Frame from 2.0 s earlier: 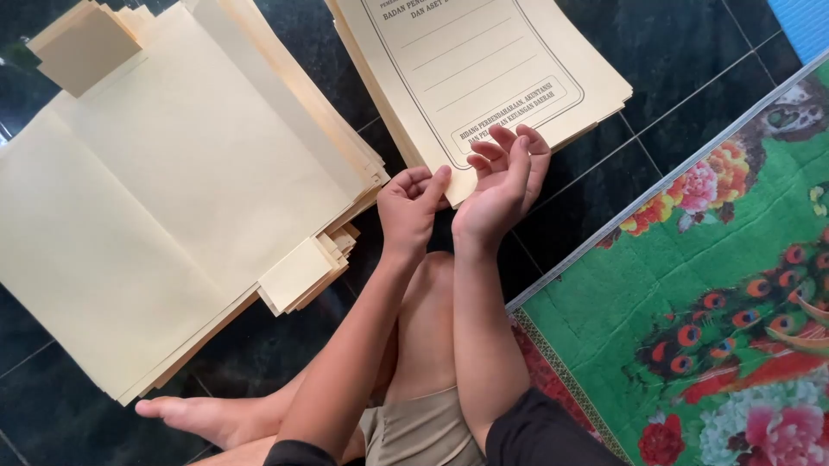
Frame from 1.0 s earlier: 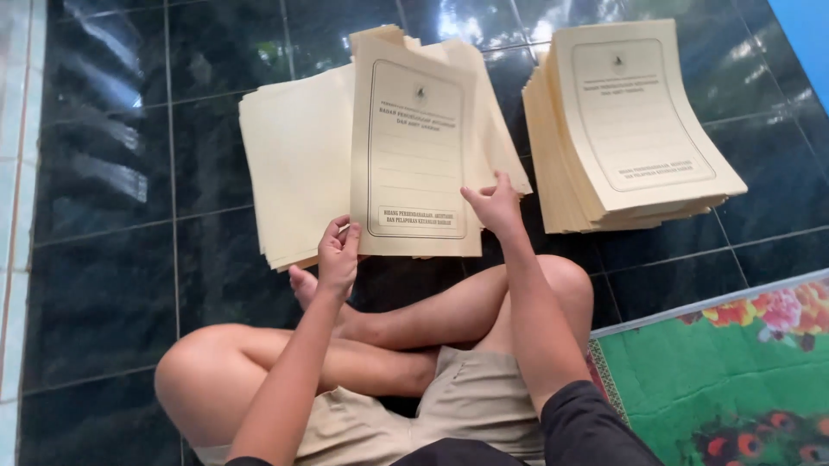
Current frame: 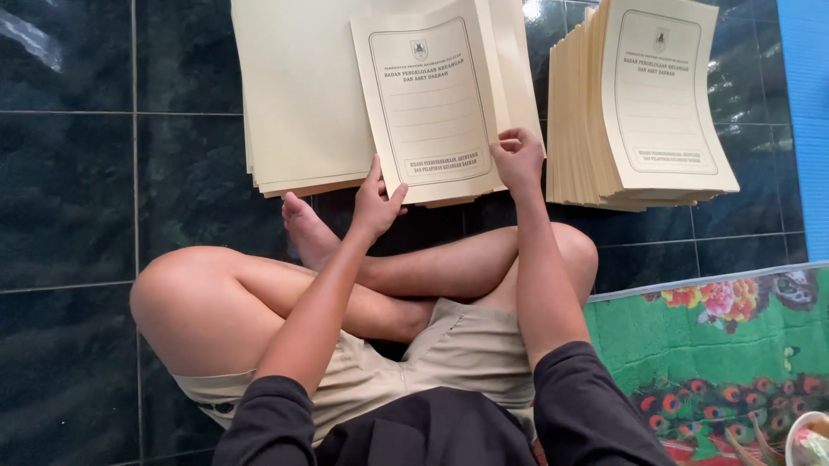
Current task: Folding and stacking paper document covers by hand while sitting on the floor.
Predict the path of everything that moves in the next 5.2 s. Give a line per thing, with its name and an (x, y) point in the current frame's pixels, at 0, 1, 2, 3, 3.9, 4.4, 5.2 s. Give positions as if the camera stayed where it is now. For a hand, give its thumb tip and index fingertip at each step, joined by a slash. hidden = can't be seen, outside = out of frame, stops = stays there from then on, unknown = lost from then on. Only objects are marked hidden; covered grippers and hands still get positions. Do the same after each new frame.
cream printed paper folder: (427, 106) (382, 87) (376, 89) (597, 42) (386, 94) (387, 92) (378, 82)
cream printed paper folder: hidden hidden hidden (720, 116) (652, 120) stops
left hand: (403, 187)/(373, 160) (369, 172)/(387, 190) (377, 179)/(371, 178) (544, 152)/(548, 144) (391, 190)/(389, 190) (415, 173)/(404, 191) (412, 182)/(395, 172)
right hand: (495, 149)/(499, 139) (472, 155)/(517, 134) (513, 137)/(511, 132) (696, 189)/(702, 181) (444, 195)/(447, 146) (436, 193)/(449, 193) (445, 177)/(449, 162)

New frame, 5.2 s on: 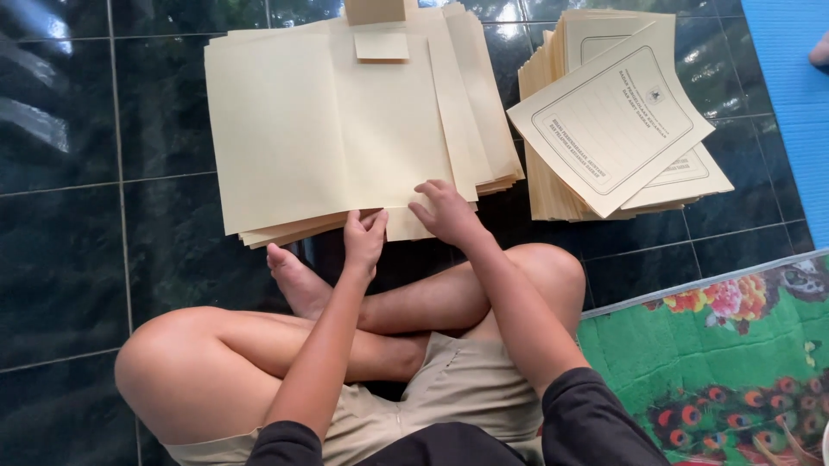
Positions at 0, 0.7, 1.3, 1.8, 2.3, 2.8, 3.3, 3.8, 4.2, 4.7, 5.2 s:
cream printed paper folder: (339, 127) (340, 130) (340, 133) (333, 136) (332, 131) (331, 126) (332, 128) (346, 147) (342, 150) (338, 145) (345, 144)
left hand: (384, 215)/(369, 207) (368, 217)/(354, 214) (411, 230)/(376, 245) (433, 209)/(422, 184) (440, 195)/(425, 164) (437, 192)/(422, 153) (438, 192)/(420, 154) (440, 209)/(434, 186) (383, 228)/(379, 204) (387, 214)/(376, 208) (396, 192)/(370, 150)
right hand: (414, 207)/(418, 192) (435, 187)/(455, 176) (433, 201)/(452, 177) (442, 172)/(449, 157) (432, 129)/(441, 116) (418, 85)/(429, 66) (419, 87)/(428, 66) (447, 178)/(454, 159) (440, 207)/(454, 183) (410, 197)/(417, 171) (387, 138)/(396, 114)

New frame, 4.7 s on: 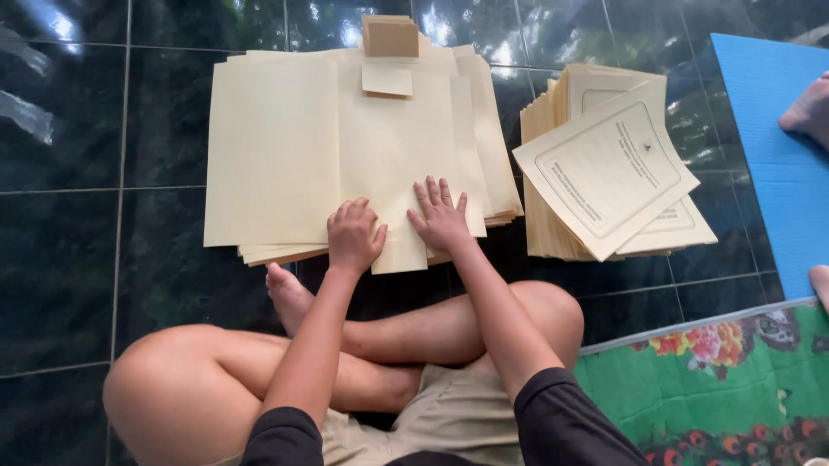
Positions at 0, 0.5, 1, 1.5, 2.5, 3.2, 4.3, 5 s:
left hand: (385, 227)/(375, 219) (395, 205)/(372, 161) (381, 166)/(369, 139) (380, 162)/(367, 139) (380, 178)/(367, 152) (393, 263)/(378, 221) (378, 221)/(365, 184) (377, 219)/(359, 175)
right hand: (411, 211)/(419, 186) (391, 151)/(401, 128) (372, 120)/(388, 103) (360, 110)/(380, 80) (378, 157)/(388, 133) (396, 234)/(405, 203) (359, 204)/(383, 160) (345, 109)/(366, 77)

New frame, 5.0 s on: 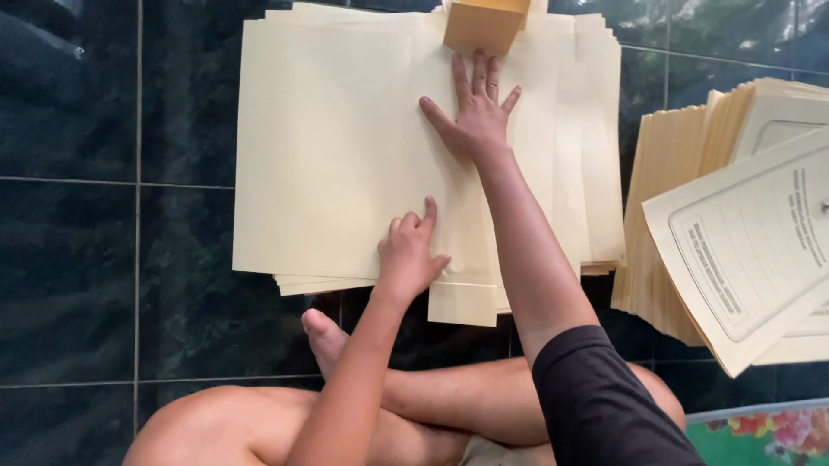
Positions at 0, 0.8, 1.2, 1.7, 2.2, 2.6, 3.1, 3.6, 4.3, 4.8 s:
cream printed paper folder: (395, 158) (402, 156) (408, 144) (401, 154) (406, 149) (404, 141) (406, 147) (415, 148) (444, 149) (428, 154)
left hand: (442, 257)/(428, 198) (441, 270)/(426, 215) (417, 324)/(429, 267) (402, 308)/(415, 279) (409, 290)/(420, 276) (408, 288)/(416, 278) (418, 312)/(426, 292) (461, 324)/(477, 304) (495, 303)/(504, 281) (497, 320)/(505, 291)
right hand: (424, 104)/(460, 57) (447, 191)/(481, 145) (517, 271)/(545, 234) (570, 266)/(609, 249) (610, 242)/(611, 241) (571, 256)/(610, 237) (602, 263)/(629, 248) (520, 316)/(527, 316) (546, 307)/(556, 290) (548, 312)/(540, 297)

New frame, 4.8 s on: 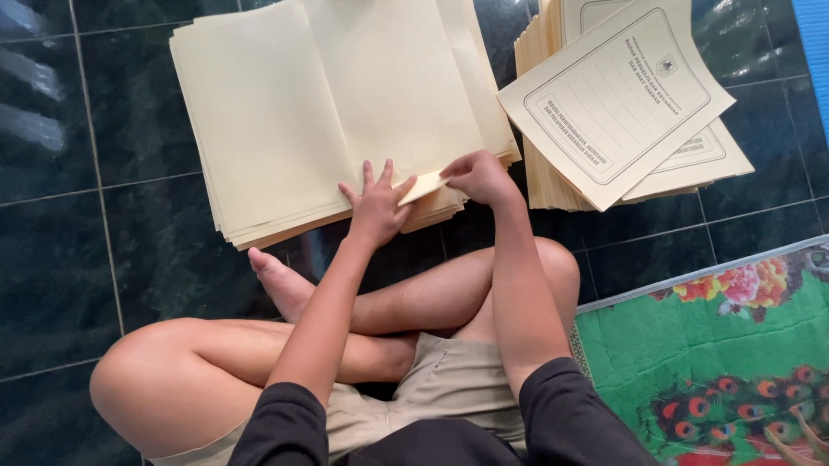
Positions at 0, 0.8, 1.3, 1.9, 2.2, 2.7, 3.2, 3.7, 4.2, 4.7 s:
cream printed paper folder: (339, 106) (265, 124) stops
cream printed paper folder: (617, 101) (617, 101) (636, 96) (435, 59) (374, 129) (365, 126) (361, 146) (363, 134) (336, 147) (288, 139)
left hand: (414, 203)/(416, 180) (464, 155)/(457, 142) (542, 115)/(528, 101) (397, 192)/(382, 174) (347, 233)/(304, 195) (363, 229)/(320, 198) (390, 251)/(364, 266) (403, 248)/(401, 223) (350, 222)/(332, 184) (347, 245)/(330, 203)
right hand: (453, 185)/(446, 177) (509, 134)/(533, 113) (660, 130)/(676, 134) (516, 117)/(548, 88) (432, 159)/(443, 132) (419, 155)/(411, 142) (368, 185)/(362, 169) (371, 186)/(365, 172) (378, 213)/(376, 183) (403, 194)/(404, 176)

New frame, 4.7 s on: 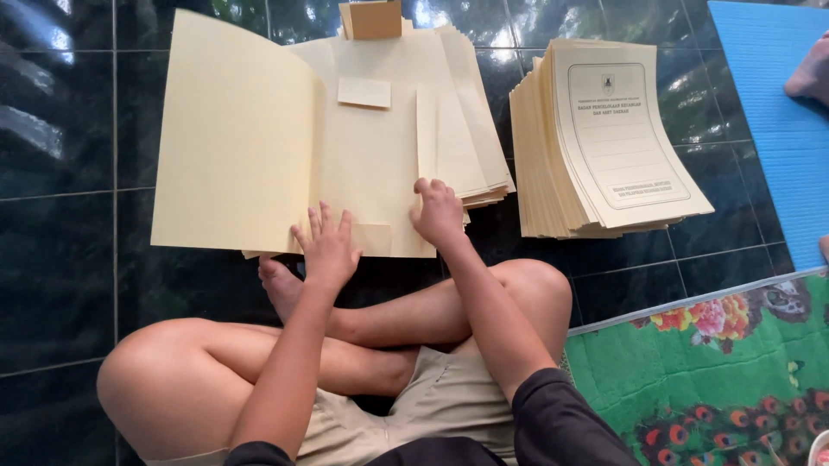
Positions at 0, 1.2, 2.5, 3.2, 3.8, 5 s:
cream printed paper folder: (308, 153) (333, 137) (317, 158) (316, 154) stops
left hand: (358, 255)/(345, 213) (416, 278)/(390, 239) (395, 248)/(385, 218) (400, 237)/(386, 216) (396, 220)/(385, 202) (403, 214)/(388, 196)
right hand: (416, 209)/(418, 193) (452, 153)/(452, 149) (431, 202)/(440, 175) (446, 182)/(434, 160) (438, 141)/(425, 118) (402, 141)/(375, 107)

